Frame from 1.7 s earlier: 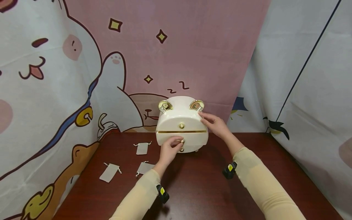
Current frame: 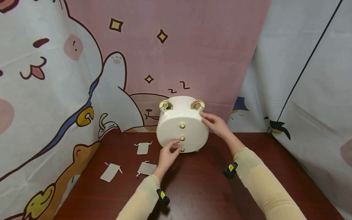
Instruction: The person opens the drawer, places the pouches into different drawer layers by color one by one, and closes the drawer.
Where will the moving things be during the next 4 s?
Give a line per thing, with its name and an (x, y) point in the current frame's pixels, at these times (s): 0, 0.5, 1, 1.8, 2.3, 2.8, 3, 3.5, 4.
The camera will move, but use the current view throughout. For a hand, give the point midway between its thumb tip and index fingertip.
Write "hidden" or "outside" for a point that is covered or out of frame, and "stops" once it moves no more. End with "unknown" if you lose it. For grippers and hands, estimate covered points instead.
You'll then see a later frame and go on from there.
cream rounded drawer with gold knob: (183, 148) (183, 148) (183, 148) (183, 148) (183, 150) (183, 154) (184, 156) (184, 160) (184, 161)
left hand: (185, 145) (188, 151) (188, 151) (187, 150) (188, 155) (189, 165) (189, 169) (189, 176) (189, 178)

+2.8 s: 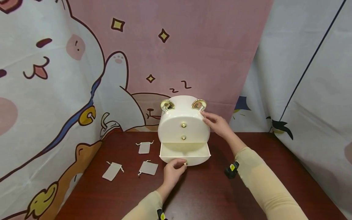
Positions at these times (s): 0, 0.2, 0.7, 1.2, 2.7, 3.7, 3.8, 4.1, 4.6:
cream rounded drawer with gold knob: (185, 154) (185, 156) (185, 160) stops
left hand: (191, 164) (190, 168) (190, 175) (190, 177) (168, 153) (147, 156) (147, 157) (148, 161) (149, 164)

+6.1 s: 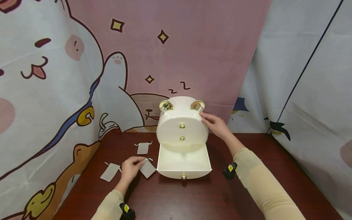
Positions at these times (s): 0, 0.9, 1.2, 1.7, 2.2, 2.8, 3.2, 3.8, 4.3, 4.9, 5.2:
gray drawstring pouch: (147, 169) (151, 154) (160, 153) (174, 157) (185, 157) (189, 160) (186, 161) stops
left hand: (147, 161) (151, 145) (161, 144) (177, 148) (188, 148) (193, 148) (193, 149) (189, 151) (173, 148) (155, 150) (147, 151)

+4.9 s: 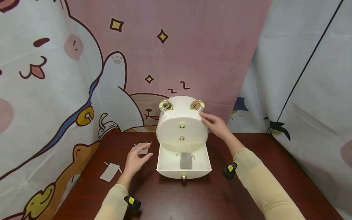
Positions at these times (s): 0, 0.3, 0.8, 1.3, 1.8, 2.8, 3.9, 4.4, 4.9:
gray drawstring pouch: (109, 172) (109, 172) (109, 172) (109, 172) (109, 172) (112, 173) (113, 175) (117, 174) (128, 169)
left hand: (155, 150) (147, 151) (134, 152) (124, 154) (120, 162) (118, 166) (118, 169) (122, 167) (130, 161)

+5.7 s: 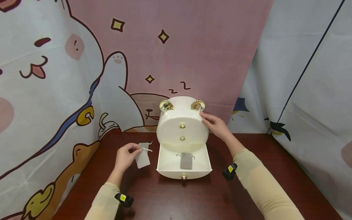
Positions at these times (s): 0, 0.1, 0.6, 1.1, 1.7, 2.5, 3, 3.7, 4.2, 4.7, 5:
gray drawstring pouch: (142, 158) (145, 157) (156, 153) (170, 156) (174, 160) (177, 163) stops
left hand: (144, 150) (146, 149) (159, 145) (174, 147) (179, 150) (166, 143) (152, 144) (146, 145) (147, 146) stops

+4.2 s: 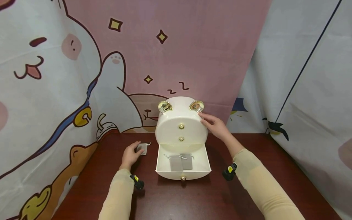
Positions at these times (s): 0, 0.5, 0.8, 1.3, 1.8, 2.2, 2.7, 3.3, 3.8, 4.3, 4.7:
gray drawstring pouch: (142, 149) (144, 149) (145, 150) (143, 155) (143, 157) (143, 159) (143, 160) (143, 161) (143, 151) (150, 148) (161, 152)
left hand: (145, 146) (146, 148) (146, 148) (146, 151) (146, 153) (146, 154) (146, 156) (143, 155) (142, 145) (150, 141) (161, 143)

